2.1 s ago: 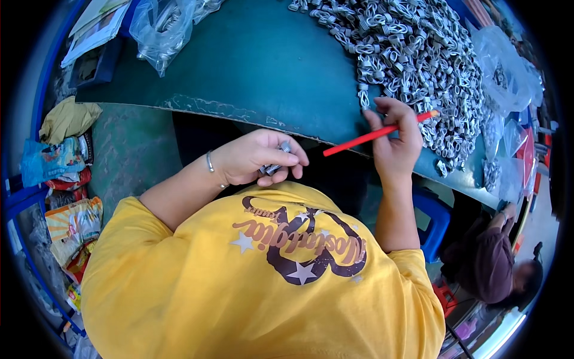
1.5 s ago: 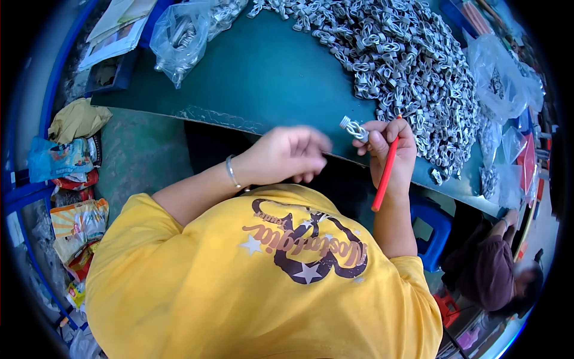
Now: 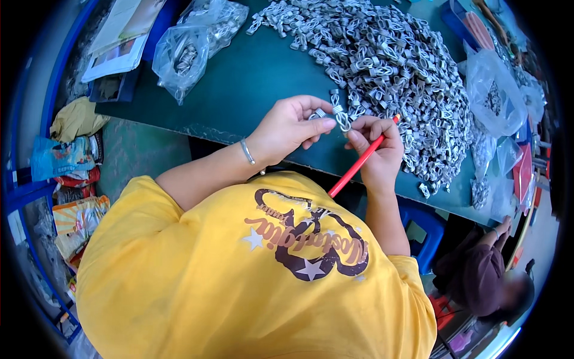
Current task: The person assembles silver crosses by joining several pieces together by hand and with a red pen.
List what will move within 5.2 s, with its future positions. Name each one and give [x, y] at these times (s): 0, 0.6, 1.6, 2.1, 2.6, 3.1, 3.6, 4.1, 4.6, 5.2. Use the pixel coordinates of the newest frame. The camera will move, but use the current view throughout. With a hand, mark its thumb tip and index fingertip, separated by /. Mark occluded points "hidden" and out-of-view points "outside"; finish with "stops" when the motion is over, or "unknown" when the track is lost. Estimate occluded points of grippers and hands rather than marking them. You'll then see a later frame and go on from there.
red pen: [362, 159] [364, 154] [352, 130] [352, 145] [354, 149] [341, 157] [373, 81] [354, 133] [353, 142] [366, 119]
handful of silver metal pieces: [317, 114] [315, 118] [286, 113] [292, 115] [289, 114] [298, 126] [291, 105] [289, 101] [291, 109] [294, 113]
twisted silver metal piece: [335, 97] [335, 97] [336, 99] [327, 117] [328, 116] [306, 122] hidden hidden hidden hidden
left hand: [331, 123]/[333, 113] [326, 128]/[331, 120] [307, 116]/[308, 112] [316, 122]/[318, 110] [312, 119]/[315, 112] [306, 105]/[316, 104] [314, 111]/[314, 105] [312, 108]/[314, 98] [318, 118]/[321, 102] [309, 104]/[319, 104]
right hand: [349, 133]/[371, 135] [347, 136]/[376, 131] [345, 109]/[357, 114] [338, 126]/[360, 127] [340, 127]/[369, 131] [325, 132]/[351, 138] [372, 74]/[374, 69] [340, 110]/[359, 112] [338, 124]/[364, 123] [359, 96]/[377, 104]

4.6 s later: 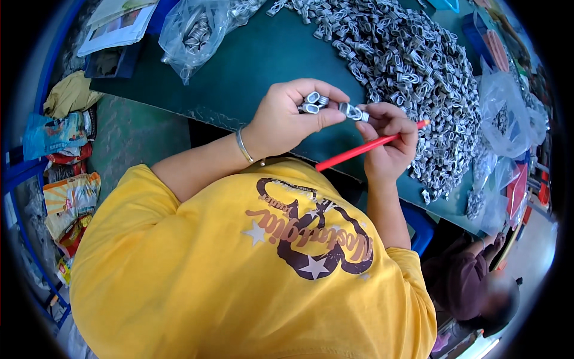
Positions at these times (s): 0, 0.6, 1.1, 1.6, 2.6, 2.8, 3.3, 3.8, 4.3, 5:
red pen: [370, 145] [388, 125] [399, 110] [364, 150] [408, 143] [406, 123] [401, 139] [371, 160] [372, 160] [415, 109]
handful of silver metal pieces: [313, 103] [313, 106] [307, 97] [319, 108] [241, 162] [253, 152] hidden hidden hidden hidden
twisted silver metal piece: hidden hidden [391, 73] [348, 116] hidden hidden hidden hidden hidden hidden
handful of silver metal pieces: hidden hidden hidden hidden hidden hidden hidden [344, 122] [355, 124] [321, 114]
left hand: [341, 116]/[344, 100] [331, 99]/[339, 100] [333, 105]/[333, 98] [343, 120]/[345, 107] [253, 153]/[264, 156] [262, 135]/[270, 136] [270, 165]/[279, 152] [334, 123]/[340, 110] [336, 127]/[340, 115] [336, 121]/[329, 121]
right hand: [358, 124]/[384, 128] [384, 99]/[402, 112] [402, 86]/[413, 94] [352, 124]/[371, 128] [410, 122]/[417, 135] [406, 111]/[418, 117] [398, 111]/[410, 125] [365, 127]/[376, 127] [360, 133]/[390, 138] [416, 97]/[426, 105]

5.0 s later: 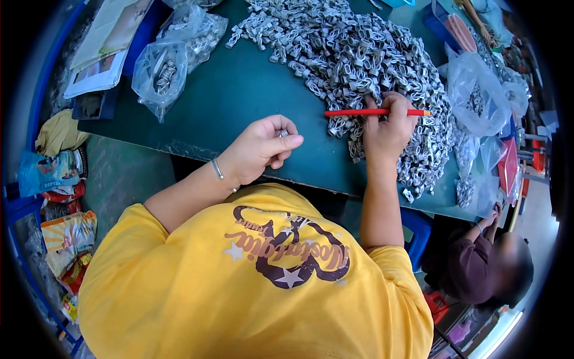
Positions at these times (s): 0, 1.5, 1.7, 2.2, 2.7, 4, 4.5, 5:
red pen: [377, 112] [339, 168] [336, 175] [400, 115] [345, 165] [406, 90] [345, 165] [341, 165]
handful of silver metal pieces: [283, 135] [285, 137] [292, 145] [282, 130] [280, 127] [275, 129] [271, 124] [277, 136]
twisted silver metal piece: hidden [315, 139] [294, 144] hidden hidden hidden hidden hidden
left hand: [298, 139]/[292, 139] [300, 141]/[305, 131] [298, 128]/[310, 127] [301, 132]/[300, 138] [305, 139]/[304, 122] [296, 136]/[292, 133] [300, 135]/[299, 120] [303, 146]/[305, 131]
right hand: [376, 100]/[386, 105] [320, 149]/[355, 150] [319, 147]/[344, 155] [398, 91]/[409, 106] [334, 132]/[348, 135] [402, 76]/[413, 80] [333, 126]/[349, 130] [328, 146]/[354, 147]

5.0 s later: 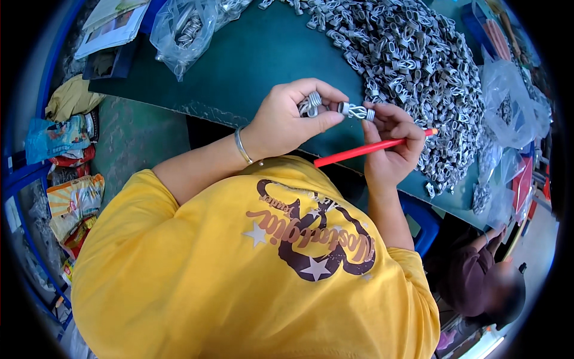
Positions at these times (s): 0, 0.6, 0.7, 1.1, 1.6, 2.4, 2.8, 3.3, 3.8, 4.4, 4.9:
red pen: [375, 146] [382, 148] [382, 142] [374, 128] [392, 154] [366, 158] [365, 149] [370, 133] [363, 147] [352, 169] [368, 115]
handful of silver metal pieces: [310, 104] [257, 149] [240, 157] hidden hidden hidden hidden hidden hidden hidden hidden
handful of silver metal pieces: hidden hidden hidden hidden [350, 114] [344, 122] [297, 128] [301, 102] [302, 115] [304, 131] [301, 104]
twisted silver metal piece: hidden hidden hidden hidden hidden hidden hidden [345, 97] [345, 118] [320, 128] hidden
left hand: [339, 119]/[342, 104] [267, 142]/[285, 143] [252, 152]/[263, 153] [280, 118]/[285, 117] [288, 147]/[292, 138] [325, 124]/[330, 114] [322, 104]/[327, 110] [326, 109]/[329, 98] [331, 120]/[334, 102] [324, 106]/[336, 112] [324, 110]/[327, 107]
right hand: [364, 123]/[391, 129] [378, 127]/[389, 138] [378, 122]/[390, 130] [370, 111]/[382, 115] [373, 115]/[385, 121] [353, 130]/[384, 135] [353, 119]/[373, 129] [359, 103]/[377, 116] [349, 123]/[372, 126] [330, 145]/[364, 149] [363, 101]/[375, 102]

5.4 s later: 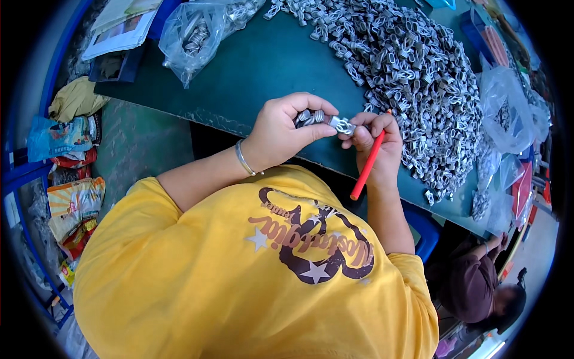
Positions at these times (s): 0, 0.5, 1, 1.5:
red pen: [370, 162] [365, 160] [371, 143] [390, 141]
left hand: [330, 130]/[332, 114] [327, 123]/[332, 113] [324, 122]/[323, 123] [327, 134]/[327, 125]
right hand: [356, 128]/[372, 131] [346, 138]/[382, 142] [368, 131]/[378, 133] [381, 123]/[395, 129]

